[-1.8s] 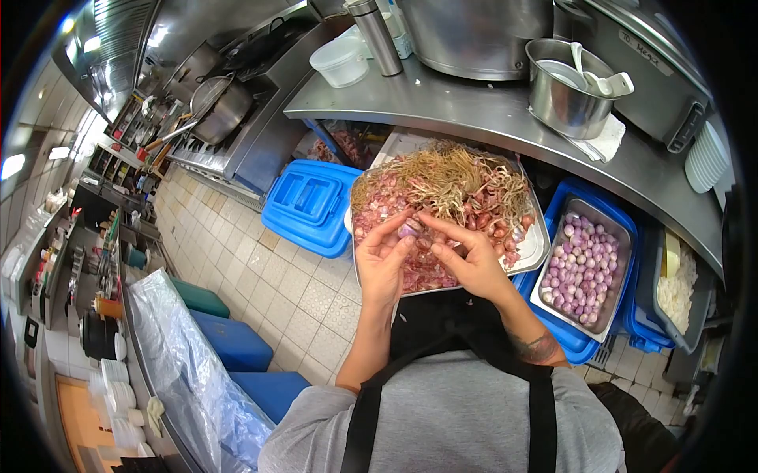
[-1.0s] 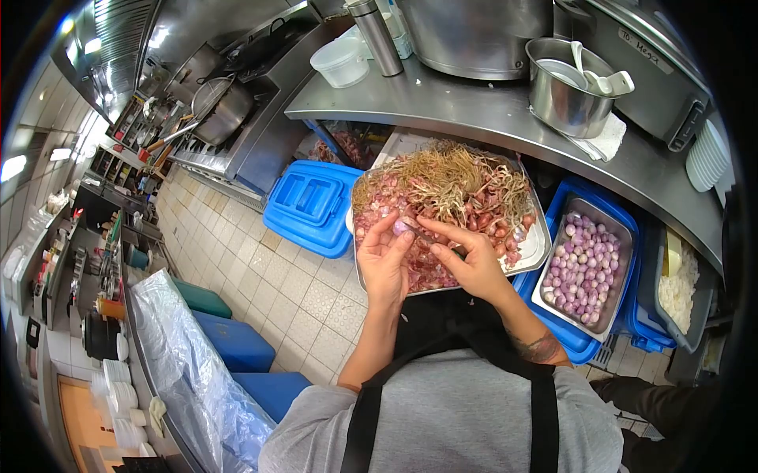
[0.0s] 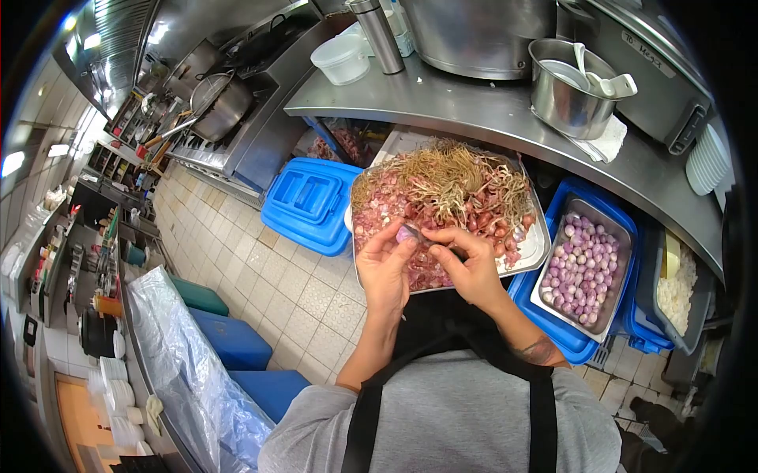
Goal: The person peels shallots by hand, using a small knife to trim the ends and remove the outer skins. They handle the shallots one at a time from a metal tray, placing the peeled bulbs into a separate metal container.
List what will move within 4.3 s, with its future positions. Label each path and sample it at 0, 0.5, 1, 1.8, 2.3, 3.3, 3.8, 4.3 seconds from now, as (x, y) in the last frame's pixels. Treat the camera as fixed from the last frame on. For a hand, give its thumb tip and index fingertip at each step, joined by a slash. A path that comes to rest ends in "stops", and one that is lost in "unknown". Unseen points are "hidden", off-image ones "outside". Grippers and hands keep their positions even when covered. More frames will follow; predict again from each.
small green-handled knife: (431, 244) (447, 220) (431, 244) (433, 244) (448, 231) (436, 242) (456, 218) (453, 223)
small purple shallot: (406, 235) (411, 232) (404, 229) (408, 230) (419, 239) (410, 229) (409, 226) (413, 221)
left hand: (411, 242)/(398, 220) (410, 241)/(403, 213) (407, 241)/(399, 216) (410, 240)/(405, 215) (418, 246)/(415, 219) (416, 236)/(415, 211) (414, 231)/(414, 204) (415, 229)/(407, 199)
right hand: (435, 249)/(428, 235) (448, 228)/(442, 212) (438, 255)/(426, 231) (437, 247)/(425, 221) (447, 229)/(432, 212) (441, 251)/(427, 227) (454, 227)/(444, 205) (452, 231)/(442, 207)

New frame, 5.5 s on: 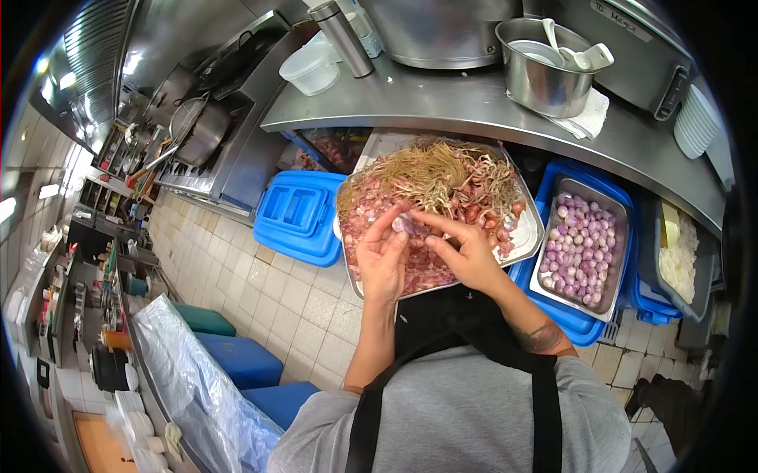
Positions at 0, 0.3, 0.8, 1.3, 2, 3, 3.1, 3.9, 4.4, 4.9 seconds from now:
small green-handled knife: (430, 232) (434, 236) (454, 231) hidden hidden (527, 221) (529, 218) (473, 242) (479, 243) (485, 234)
small purple shallot: (402, 225) (409, 225) (431, 222) (467, 216) (548, 215) hidden hidden hidden hidden hidden
small purple shallot: hidden hidden hidden hidden hidden hidden (468, 234) (451, 237) (458, 234) (459, 233)
left hand: (406, 234)/(397, 205) (415, 234)/(407, 206) (435, 230)/(432, 203) (468, 219)/(461, 189) (555, 215)/(557, 188) (463, 235)/(459, 227) (472, 240)/(469, 230) (454, 241)/(451, 231) (460, 239)/(458, 229) (458, 236)/(457, 225)
right hand: (433, 239)/(419, 213) (440, 246)/(426, 219) (459, 235)/(447, 212) (496, 217)/(498, 193) (500, 241)/(501, 230) (523, 227)/(525, 215) (524, 224)/(526, 216) (467, 247)/(463, 231) (475, 235)/(470, 230) (473, 231)/(472, 233)

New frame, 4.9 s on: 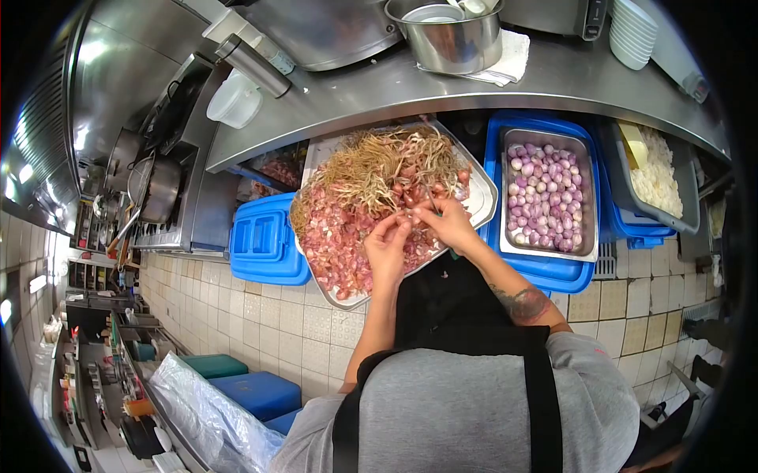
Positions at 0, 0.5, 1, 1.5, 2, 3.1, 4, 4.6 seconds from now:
small green-handled knife: (431, 212) (414, 211) (405, 233) (398, 232) (407, 221) hidden hidden (383, 254)
small purple shallot: (403, 219) (389, 218) (381, 231) (379, 231) (386, 217) hidden hidden (363, 247)
left hand: (403, 222)/(400, 211) (390, 223)/(381, 209) (389, 236)/(372, 224) (382, 235)/(372, 221) (387, 228)/(376, 204) (474, 185)/(469, 172) (402, 224)/(397, 206) (375, 259)/(363, 232)
right hand: (417, 212)/(418, 215) (419, 219)/(412, 200) (406, 239)/(395, 219) (402, 236)/(395, 221) (406, 226)/(398, 220) (453, 192)/(443, 180) (427, 206)/(420, 198) (389, 260)/(372, 243)

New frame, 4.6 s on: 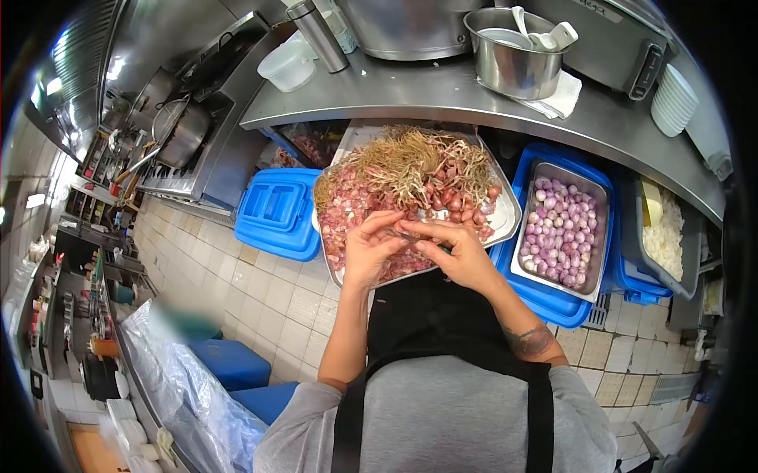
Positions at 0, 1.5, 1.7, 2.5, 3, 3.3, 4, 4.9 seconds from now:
left hand: (405, 243)/(400, 215) (400, 247)/(391, 219) (394, 241)/(386, 215) (398, 240)/(389, 218) (395, 244)/(389, 228) (398, 247)/(390, 229) (398, 245)/(391, 222) (384, 230)/(375, 214)
right hand: (421, 247)/(408, 226) (421, 230)/(408, 217) (421, 232)/(410, 213) (423, 227)/(410, 214) (412, 246)/(401, 226) (412, 242)/(403, 228) (421, 231)/(406, 222) (411, 241)/(400, 218)

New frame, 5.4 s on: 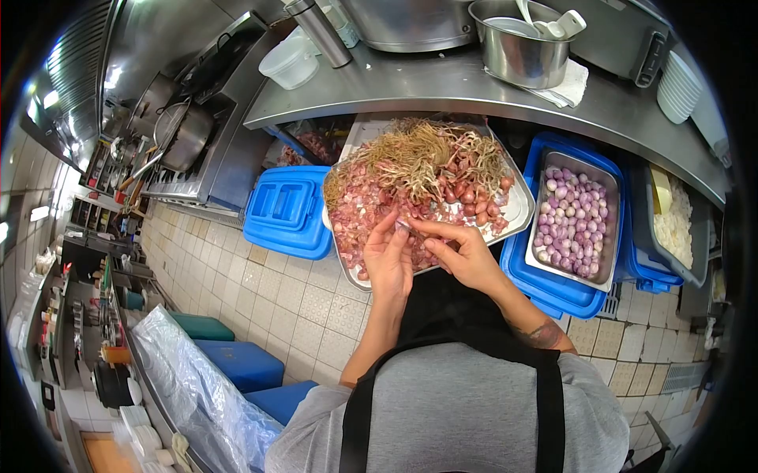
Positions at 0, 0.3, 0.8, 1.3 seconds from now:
small green-handled knife: (426, 236) (430, 236) (428, 241) (444, 219)
small purple shallot: (403, 223) (404, 227) (405, 229) (412, 240)
left hand: (401, 231)/(391, 213) (405, 237)/(397, 215) (407, 241)/(398, 215) (411, 249)/(405, 222)
right hand: (428, 244)/(414, 223) (434, 234)/(417, 218) (433, 249)/(417, 222) (436, 223)/(424, 208)

